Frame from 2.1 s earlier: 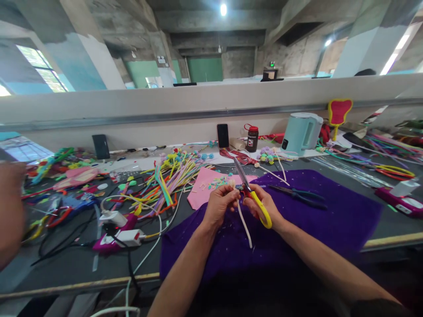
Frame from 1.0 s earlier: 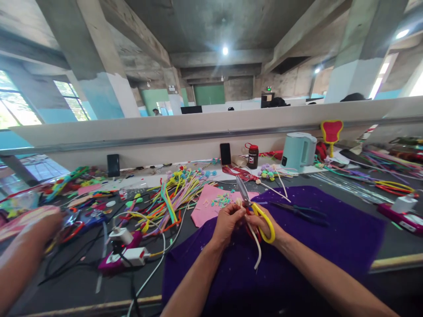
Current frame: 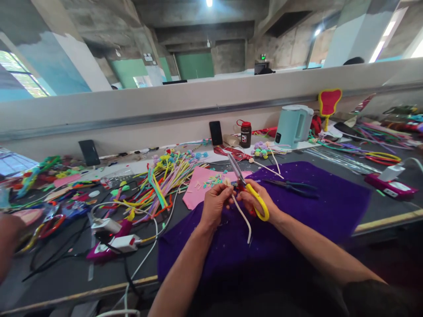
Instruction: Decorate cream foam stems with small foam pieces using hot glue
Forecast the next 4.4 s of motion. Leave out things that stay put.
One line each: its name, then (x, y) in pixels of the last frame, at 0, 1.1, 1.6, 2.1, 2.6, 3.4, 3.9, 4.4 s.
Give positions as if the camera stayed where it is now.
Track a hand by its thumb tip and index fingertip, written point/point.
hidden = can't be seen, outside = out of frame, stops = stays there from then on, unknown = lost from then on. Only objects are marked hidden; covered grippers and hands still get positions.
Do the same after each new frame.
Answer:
scissors with yellow and red handles: (247, 189) (241, 195) (246, 194) (243, 196) (240, 197) (240, 197) (240, 197) (249, 192)
cream stem with flower head: (240, 210) (231, 207) (230, 207) (230, 207) (233, 205) (233, 204) (233, 204) (230, 205)
left hand: (232, 189)/(233, 192) (227, 187)/(228, 190) (226, 188)/(228, 188) (226, 187)/(229, 190) (227, 188)/(229, 188) (227, 187)/(228, 187) (226, 187)/(227, 188) (222, 185)/(225, 184)
right hand: (240, 195)/(239, 184) (238, 205)/(238, 183) (243, 204)/(239, 183) (239, 205)/(238, 183) (238, 206)/(237, 185) (237, 207)/(237, 186) (237, 206)/(236, 186) (243, 197)/(243, 180)

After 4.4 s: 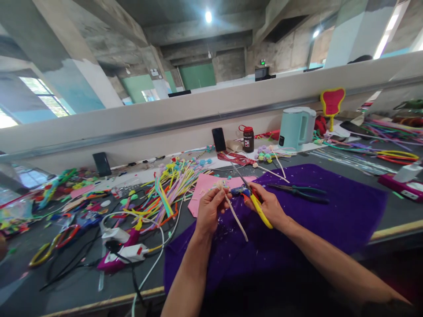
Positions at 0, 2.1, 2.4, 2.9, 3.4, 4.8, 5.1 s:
scissors with yellow and red handles: (252, 198) (242, 224) stops
cream stem with flower head: (233, 212) (224, 226) stops
left hand: (225, 192)/(228, 191) (227, 202)/(229, 202) (235, 206)/(238, 207) (241, 202)/(239, 211) (239, 202)/(237, 213) (239, 200)/(239, 210) (239, 201)/(241, 209)
right hand: (246, 203)/(246, 186) (245, 236)/(231, 231) (246, 208)/(233, 189) (242, 205)/(234, 197) (238, 204)/(234, 201) (243, 208)/(235, 198) (241, 203)/(237, 198)

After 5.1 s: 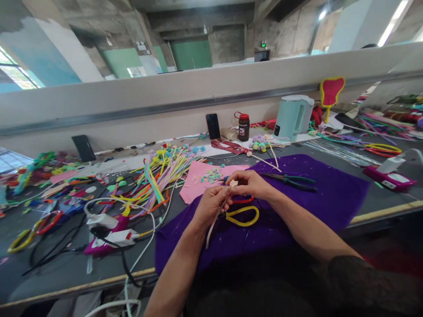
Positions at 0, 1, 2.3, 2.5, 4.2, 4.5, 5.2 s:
cream stem with flower head: (217, 214) (214, 212) (215, 211) (214, 211) (224, 196) (226, 195) (212, 204)
long-nose pliers with dark green handles: (290, 180) (290, 180) (290, 180) (290, 180) hidden hidden (252, 178)
left hand: (230, 189)/(232, 197) (229, 188)/(229, 188) (228, 187)/(229, 192) (228, 187)/(228, 192) (228, 192)/(233, 192) (228, 191)/(232, 193) (223, 184)/(224, 186)

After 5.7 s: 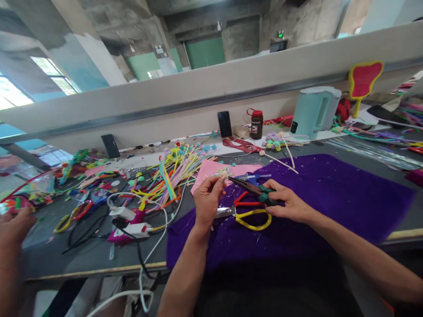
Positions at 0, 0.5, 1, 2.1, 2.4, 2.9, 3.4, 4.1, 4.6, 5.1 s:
long-nose pliers with dark green handles: (259, 193) (266, 189) (268, 186) (260, 189) (261, 191) (260, 193) (260, 194) (266, 195) (261, 194) (259, 195)
right hand: (268, 210)/(270, 212) (281, 207)/(276, 212) (280, 206)/(270, 206) (269, 211)/(270, 209) (268, 212)/(268, 209) (268, 212)/(266, 209) (268, 212)/(267, 211) (277, 210)/(278, 214) (268, 214)/(270, 212) (265, 214)/(267, 213)

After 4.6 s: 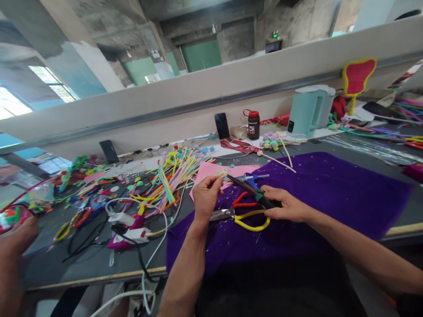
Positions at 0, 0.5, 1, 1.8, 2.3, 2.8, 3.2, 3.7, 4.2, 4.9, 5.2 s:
cream stem with flower head: (212, 189) (211, 189) (210, 189) (208, 190) (208, 190) (209, 190) (213, 189) (215, 202) (215, 203) (215, 199) (216, 204)
right hand: (266, 214)/(267, 213) (262, 215)/(265, 214) (263, 214)/(264, 213) (263, 214)/(265, 214) (266, 213)/(263, 212) (272, 205)/(270, 211) (271, 213)/(275, 213) (268, 216)/(274, 214) (266, 215)/(271, 214) (269, 212)/(265, 216) (269, 213)/(273, 213)

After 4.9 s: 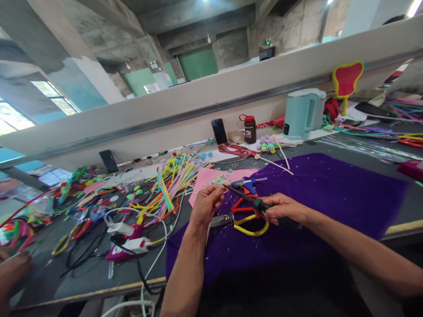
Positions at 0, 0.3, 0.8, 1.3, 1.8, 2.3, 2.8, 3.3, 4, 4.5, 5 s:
cream stem with flower head: (213, 205) (214, 210) (214, 209) (214, 209) (214, 209) (214, 209) (213, 197) (215, 196) (217, 196) (216, 203) (216, 205)
right hand: (267, 216)/(263, 220) (266, 217)/(271, 217) (266, 218)/(270, 218) (265, 219)/(271, 218) (264, 218)/(266, 218) (264, 217)/(268, 218) (263, 218)/(267, 217) (264, 217)/(268, 217) (270, 212)/(264, 216) (268, 218)/(275, 218) (267, 218)/(276, 218)

